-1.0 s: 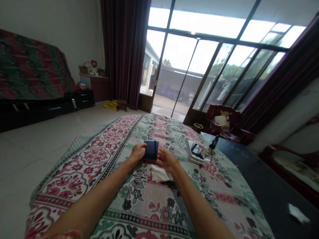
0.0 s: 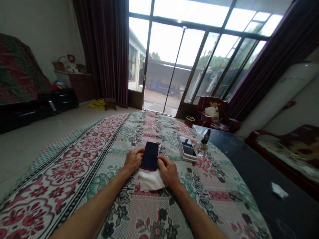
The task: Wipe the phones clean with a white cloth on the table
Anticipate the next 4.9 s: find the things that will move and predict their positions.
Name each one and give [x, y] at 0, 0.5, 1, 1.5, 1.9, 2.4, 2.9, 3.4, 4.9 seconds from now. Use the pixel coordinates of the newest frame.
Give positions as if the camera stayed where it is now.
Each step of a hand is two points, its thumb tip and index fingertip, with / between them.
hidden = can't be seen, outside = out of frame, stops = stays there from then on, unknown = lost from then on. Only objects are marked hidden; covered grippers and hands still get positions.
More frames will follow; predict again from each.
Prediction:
white cloth: [151, 181] [151, 181] [145, 181] [140, 188] [145, 162] [147, 156] [150, 145] [149, 142] [149, 142]
left hand: [141, 154]/[147, 150] [141, 153]/[147, 150] [141, 153]/[147, 150] [141, 153]/[147, 150] [140, 153]/[146, 149] [140, 152]/[145, 147] [142, 152]/[146, 147] [150, 167]/[148, 149] [150, 167]/[148, 151]
right hand: [159, 160]/[156, 157] [155, 166]/[152, 163] [149, 180]/[143, 172] [146, 190]/[139, 187] [147, 164]/[145, 163] [149, 158]/[147, 159] [150, 146]/[148, 147] [151, 142]/[149, 143] [151, 142]/[149, 145]

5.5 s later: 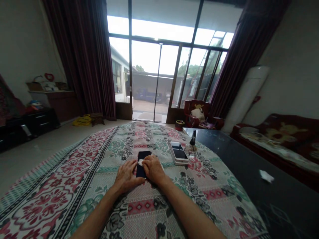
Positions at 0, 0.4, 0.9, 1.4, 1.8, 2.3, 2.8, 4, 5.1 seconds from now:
white cloth: [141, 162] [140, 173] [140, 153] [140, 156] [141, 165] [140, 164] [141, 151] [138, 171] [141, 157]
right hand: [144, 164]/[142, 166] [144, 174]/[140, 176] [142, 153]/[140, 154] [143, 160]/[140, 159] [148, 176]/[141, 166] [147, 172]/[139, 166] [146, 155]/[140, 154] [142, 180]/[139, 180] [144, 156]/[142, 157]

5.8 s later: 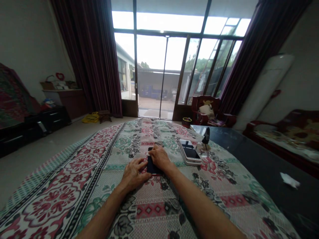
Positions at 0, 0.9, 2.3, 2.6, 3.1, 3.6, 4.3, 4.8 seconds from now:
dark blue phone with red edge: [153, 163] [155, 161] [158, 162] [158, 162] [157, 161] [158, 162] [156, 156] [157, 155]
white cloth: [150, 153] [153, 146] [156, 149] [157, 150] [159, 167] [155, 151] [151, 166] [152, 169]
right hand: [151, 153]/[150, 157] [154, 146]/[153, 148] [160, 150]/[156, 149] [160, 151]/[157, 152] [164, 168]/[162, 173] [157, 150]/[157, 154] [155, 169]/[154, 172] [155, 173]/[155, 176]

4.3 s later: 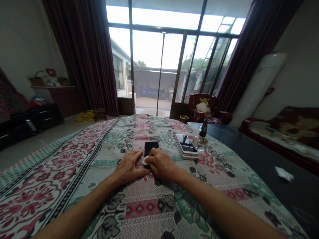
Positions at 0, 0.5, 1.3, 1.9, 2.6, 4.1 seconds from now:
white cloth: [145, 161] [145, 164] [144, 165] [146, 164] [154, 159] [148, 164]
right hand: [149, 164]/[148, 167] [148, 168]/[148, 171] [147, 169]/[144, 172] [148, 168]/[145, 169] [158, 160]/[153, 161] [151, 168]/[148, 170]

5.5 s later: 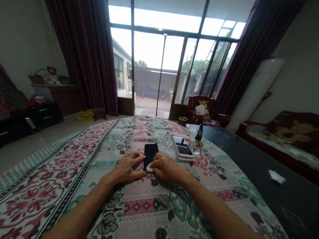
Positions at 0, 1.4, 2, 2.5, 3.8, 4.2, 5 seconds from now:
white cloth: [150, 167] [148, 144] [147, 166] [146, 144] [151, 144] [152, 150] [154, 162]
right hand: [154, 169]/[150, 171] [150, 144]/[149, 147] [151, 169]/[148, 171] [148, 144]/[146, 146] [152, 144]/[149, 144] [154, 151]/[151, 151] [158, 164]/[152, 162]

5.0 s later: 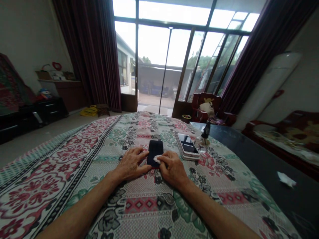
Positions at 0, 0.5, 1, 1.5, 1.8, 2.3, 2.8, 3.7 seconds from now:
white cloth: [157, 159] [152, 161] [152, 160] [151, 161] [147, 166] [148, 143] [148, 147] [147, 160]
left hand: [149, 166]/[149, 153] [145, 167]/[147, 154] [146, 168]/[147, 152] [142, 168]/[148, 152] [143, 170]/[147, 153] [144, 169]/[149, 154] stops
right hand: [162, 161]/[155, 159] [158, 163]/[151, 161] [156, 162]/[151, 162] [155, 163]/[150, 164] [152, 169]/[147, 171] [150, 143]/[147, 144] [151, 147]/[146, 148] [151, 164]/[146, 166]

